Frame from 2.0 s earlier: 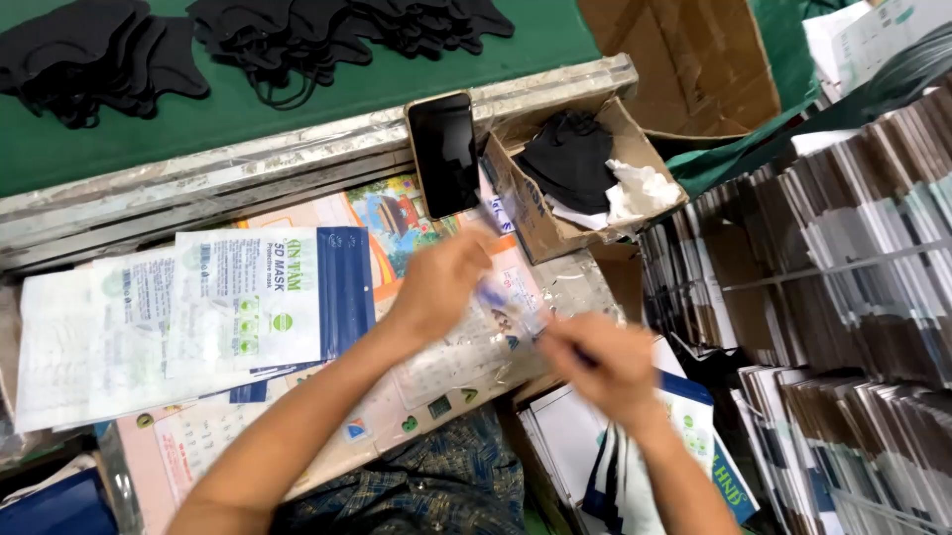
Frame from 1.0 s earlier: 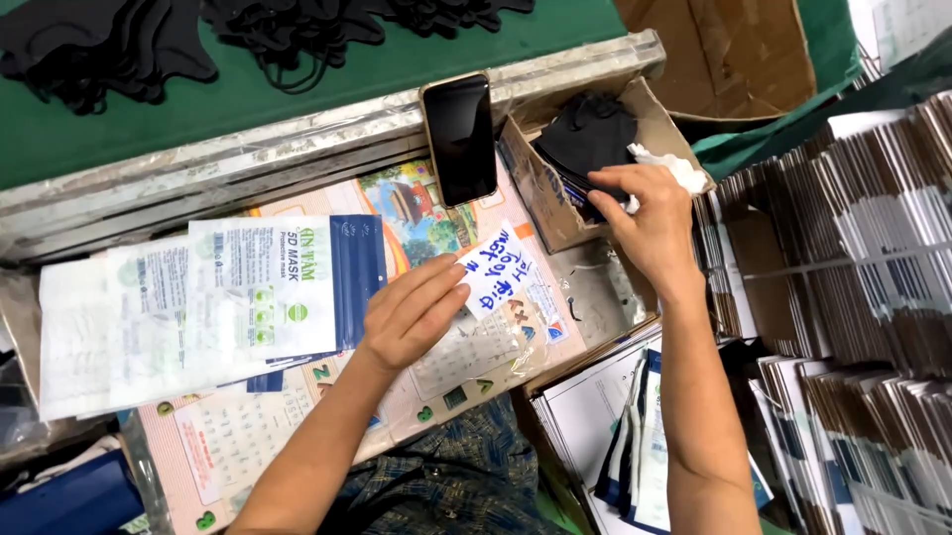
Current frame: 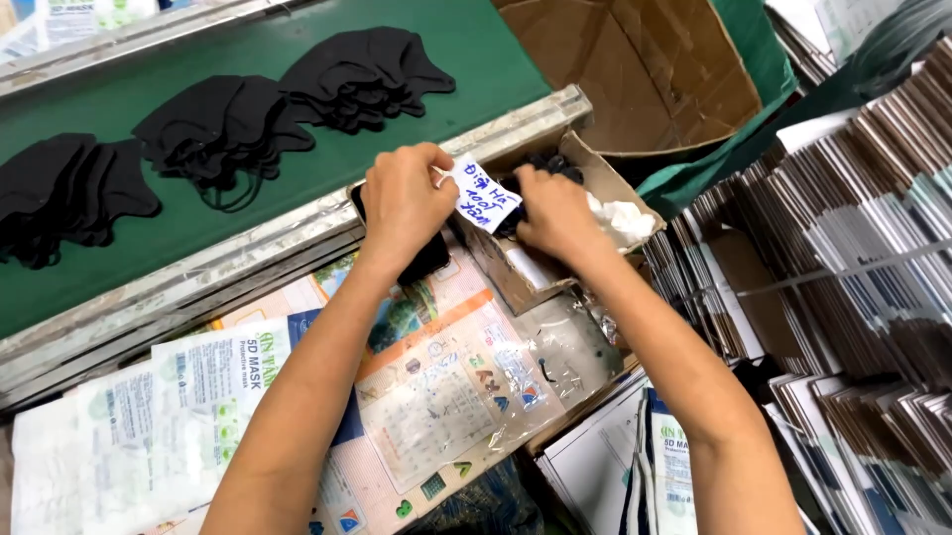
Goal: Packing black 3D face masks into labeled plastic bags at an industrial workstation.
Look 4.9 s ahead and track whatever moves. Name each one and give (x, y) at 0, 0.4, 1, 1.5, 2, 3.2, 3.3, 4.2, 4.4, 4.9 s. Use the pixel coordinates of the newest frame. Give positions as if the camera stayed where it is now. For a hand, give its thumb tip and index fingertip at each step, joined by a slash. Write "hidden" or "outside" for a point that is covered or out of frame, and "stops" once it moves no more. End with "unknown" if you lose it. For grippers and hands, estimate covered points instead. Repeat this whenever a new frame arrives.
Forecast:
handwritten paper note: (480, 195) (500, 231) hidden hidden hidden hidden hidden hidden hidden hidden
small bunch of black masks: (541, 181) (535, 174) (507, 205) (528, 273) stops
stack of black masks: (364, 77) (364, 77) (371, 75) (407, 88) (673, 511) (457, 488) (447, 465) (447, 384) (422, 391) (330, 476)
white and blue mask bag: (256, 398) (256, 398) (256, 398) (256, 398) (256, 398) (256, 398) (256, 398) (296, 386) (289, 389) (312, 485)
left hand: (449, 184)/(448, 167) (479, 202)/(481, 192) (464, 99)/(381, 13) (401, 102)/(397, 60) (338, 409)/(360, 353) (438, 502)/(476, 468) (436, 489)/(426, 467) (359, 383)/(348, 378) (353, 382)/(355, 380) (325, 456)/(292, 400)
right hand: (523, 224)/(523, 176) (532, 204)/(546, 163) (518, 206)/(521, 175) (555, 215)/(592, 146) (543, 371)/(547, 337) (445, 455)/(438, 373) (459, 455)/(446, 407) (438, 402)/(458, 360) (421, 414)/(430, 375) (360, 470)/(335, 446)

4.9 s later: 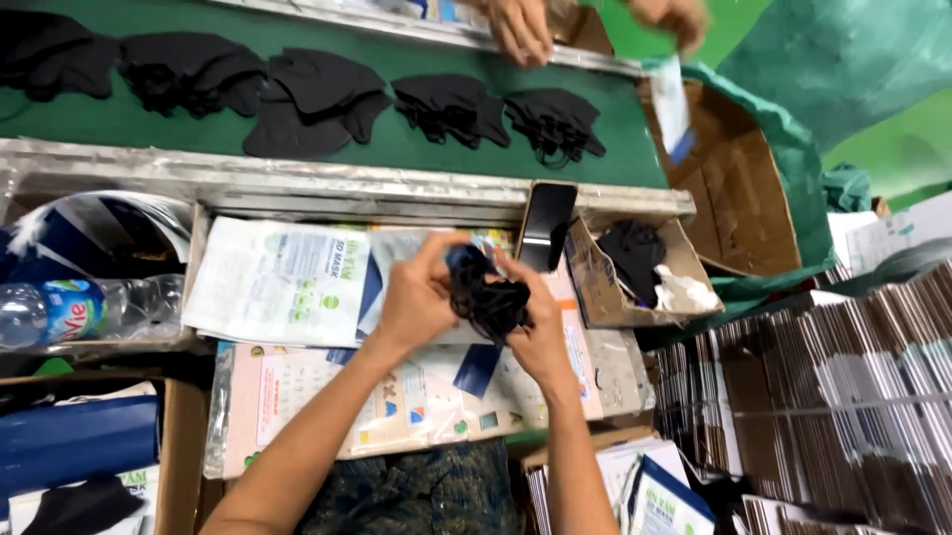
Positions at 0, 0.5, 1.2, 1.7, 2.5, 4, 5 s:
stack of black masks: (449, 108) (449, 108) (449, 108) (449, 108) (532, 188) (560, 340) hidden
white and blue mask bag: (454, 305) (465, 307) (518, 324) (655, 177) hidden hidden hidden
white and blue mask bag: hidden hidden (430, 315) (430, 315) (430, 315) (434, 296) (508, 322)
left hand: (471, 290)/(475, 240) (495, 312)/(494, 274) (540, 315)/(539, 302) (452, 108)/(450, 55) (509, 198)/(528, 158) (495, 323)/(490, 311) (542, 353)/(546, 265)
right hand: (492, 309)/(495, 278) (526, 302)/(521, 279) (554, 320)/(559, 315) (748, 188)/(755, 196) (570, 163)/(561, 146) (546, 362)/(565, 331) (535, 336)/(538, 313)

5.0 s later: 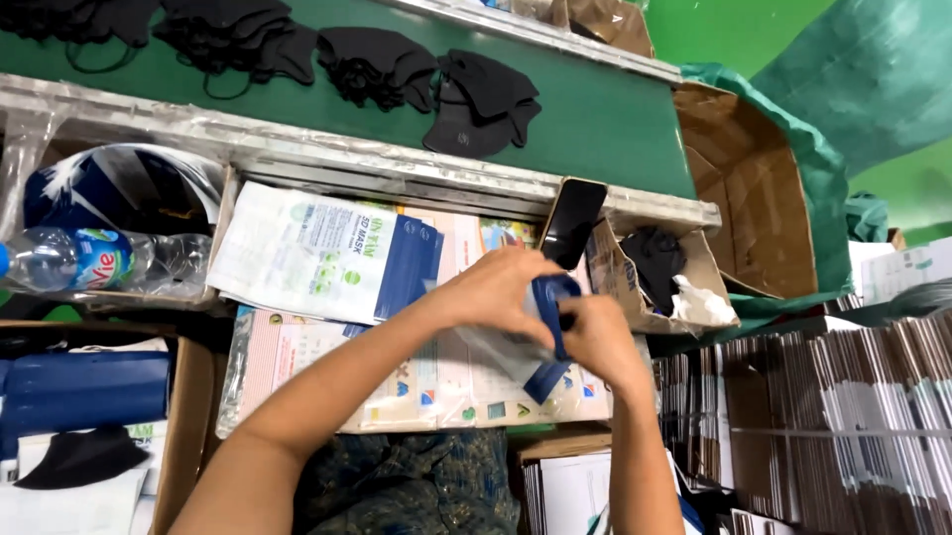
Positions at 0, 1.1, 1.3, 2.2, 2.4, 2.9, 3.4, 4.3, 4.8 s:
stack of black masks: (489, 92) (489, 92) (489, 92) (489, 92) (509, 108) (664, 107) (526, 305) (502, 327) (502, 327)
single black mask: (464, 135) (464, 135) (464, 135) (464, 135) (482, 138) (525, 144) (447, 258) (455, 251) (592, 279)
white and blue mask bag: (518, 320) (539, 279) (537, 272) (696, 165) hidden hidden hidden hidden hidden
left hand: (552, 351)/(565, 265) (583, 258)/(576, 248) (575, 249)/(574, 238) (479, 136)/(446, 78) (495, 146)/(461, 80) (517, 159)/(499, 99) (435, 262)/(389, 226) (442, 274)/(405, 223) (434, 257)/(418, 223)
right hand: (543, 336)/(548, 314) (596, 264)/(604, 267) (590, 257)/(595, 248) (534, 63)/(571, 58) (495, 106)/(535, 97) (674, 109)/(678, 97) (549, 290)/(558, 268) (644, 303)/(653, 285) (618, 264)/(650, 232)

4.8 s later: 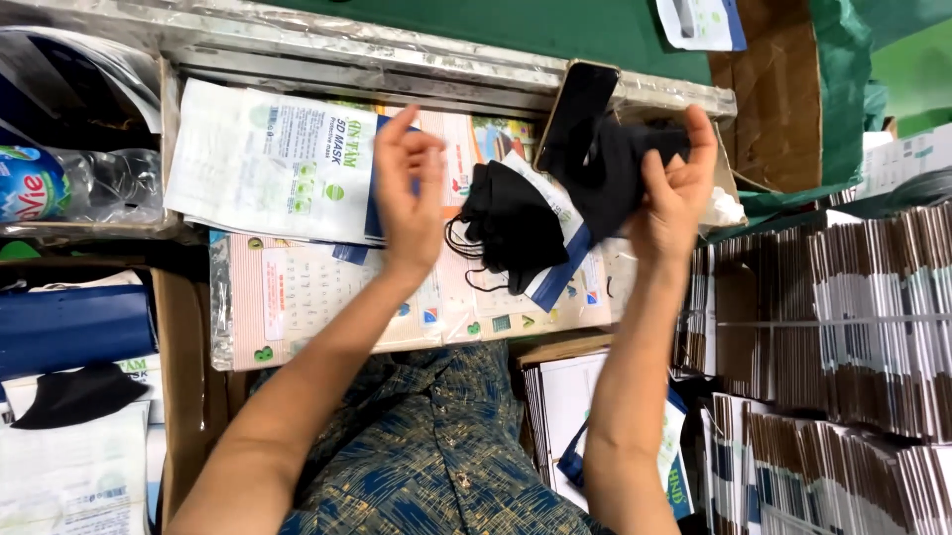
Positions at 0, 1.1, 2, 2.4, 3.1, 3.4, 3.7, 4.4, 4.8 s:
stack of black masks: (510, 224) (545, 224) (532, 245) (524, 251) (666, 289) (582, 263) (617, 258) (640, 263) hidden
white and blue mask bag: (553, 238) (553, 238) (553, 238) (553, 238) (510, 207) (487, 211) (532, 230) (565, 270) (566, 275)
left hand: (435, 150)/(413, 110) (466, 265)/(472, 238) (513, 257)/(519, 188) (523, 268)/(531, 192) (566, 251)/(560, 240) (531, 241)/(537, 241) (565, 227)/(581, 179) (600, 280)/(601, 247) (606, 276)/(600, 249)
right hand: (644, 150)/(681, 110) (576, 216)/(578, 177) (550, 256)/(617, 197) (512, 259)/(544, 193) (637, 298)/(677, 277) (568, 274)/(579, 253) (581, 251)/(629, 227) (612, 290)/(613, 271) (612, 294)/(601, 274)

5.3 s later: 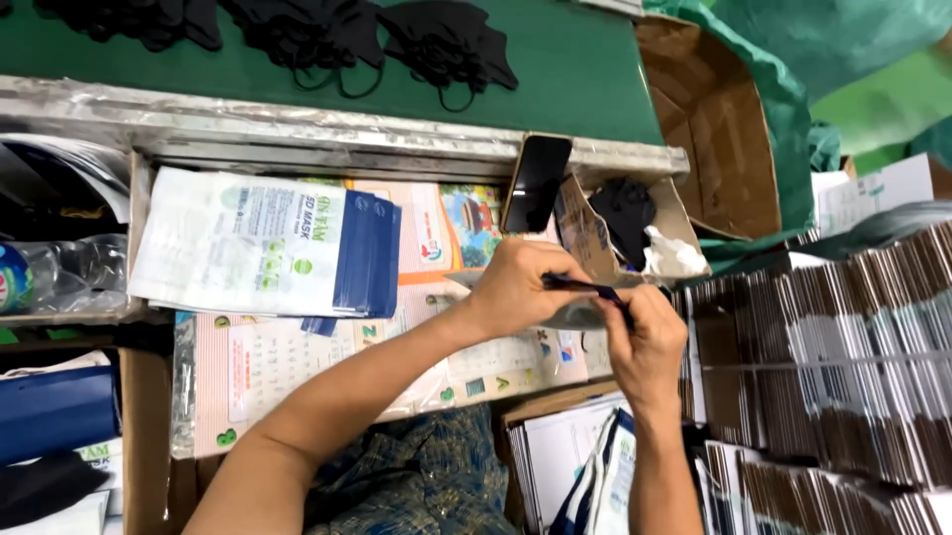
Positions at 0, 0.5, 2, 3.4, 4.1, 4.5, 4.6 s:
stack of black masks: (446, 45) (445, 55) (475, 287) (476, 351) (449, 285) (406, 262) (408, 258)
white and blue mask bag: (543, 300) (654, 143) hidden hidden hidden hidden hidden
white and blue mask bag: (297, 250) (297, 250) (297, 250) (297, 250) (276, 256) stops
left hand: (586, 291)/(580, 278) (415, 104)/(423, 40) (472, 300)/(448, 222) (461, 363)/(481, 341) (336, 248)/(329, 248) (342, 253)/(344, 257) (351, 249)/(351, 252)
right hand: (605, 297)/(609, 298) (665, 93)/(697, 103) (475, 316)/(495, 282) (479, 332)/(490, 286) (435, 308)/(450, 273) (392, 269)/(402, 245) (395, 263)/(407, 243)

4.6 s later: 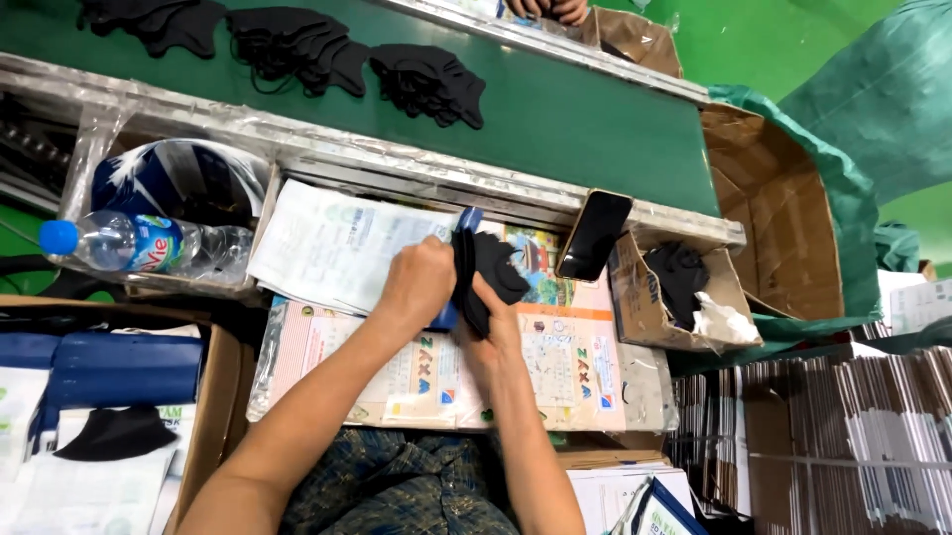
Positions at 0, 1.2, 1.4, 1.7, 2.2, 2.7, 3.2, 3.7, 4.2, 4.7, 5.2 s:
stack of black masks: (430, 83) (430, 83) (430, 83) (430, 83) (450, 78) (471, 85) (549, 248) (553, 333) (569, 372) (543, 333) (532, 355)
white and blue mask bag: (384, 257) (530, 330) (533, 318) (551, 300) (735, 170) hidden hidden hidden hidden hidden hidden
left hand: (443, 260)/(442, 263) (556, 320)/(558, 299) (559, 311)/(557, 292) (602, 289)/(595, 281) (411, 115)/(423, 73) (453, 137)/(467, 98) (500, 276)/(514, 215) (543, 385)/(537, 273) (520, 354)/(513, 268) (501, 333)/(533, 313) (510, 383)/(502, 360)
right hand: (476, 280)/(486, 266) (576, 341)/(569, 324) (579, 320)/(584, 290) (613, 293)/(620, 291) (755, 170)/(800, 161) (483, 93)/(517, 79) (561, 312)/(628, 231) (527, 362)/(545, 321) (609, 385)/(610, 357) (573, 344)/(584, 322) (507, 375)/(534, 326)

